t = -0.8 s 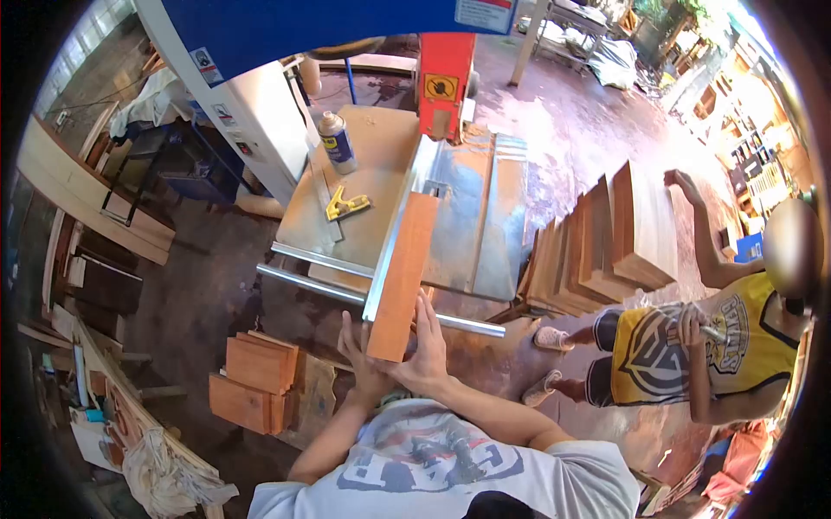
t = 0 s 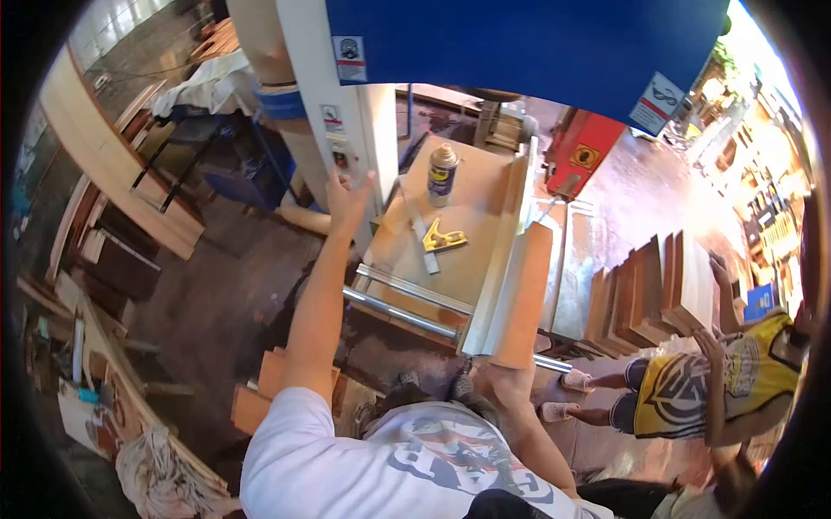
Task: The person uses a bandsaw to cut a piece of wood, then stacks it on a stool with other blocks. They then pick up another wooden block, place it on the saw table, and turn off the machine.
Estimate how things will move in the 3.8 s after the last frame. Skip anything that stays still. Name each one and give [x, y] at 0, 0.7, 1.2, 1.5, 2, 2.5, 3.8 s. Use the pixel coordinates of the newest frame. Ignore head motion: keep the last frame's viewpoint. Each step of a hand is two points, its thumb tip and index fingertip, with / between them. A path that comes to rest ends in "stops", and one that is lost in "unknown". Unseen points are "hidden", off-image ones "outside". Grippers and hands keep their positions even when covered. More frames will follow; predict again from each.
reddish-brown wooden block: [526, 296] [528, 296] [528, 296] [527, 299] [531, 300] [527, 298] [577, 337]
left hand: [369, 177]/[340, 172] [374, 165]/[351, 157] stops
right hand: [477, 365]/[504, 335] [485, 359]/[523, 329] [479, 362]/[507, 334] [483, 360]/[521, 331] [489, 359]/[526, 325] [480, 360]/[511, 334] [496, 413]/[506, 405]

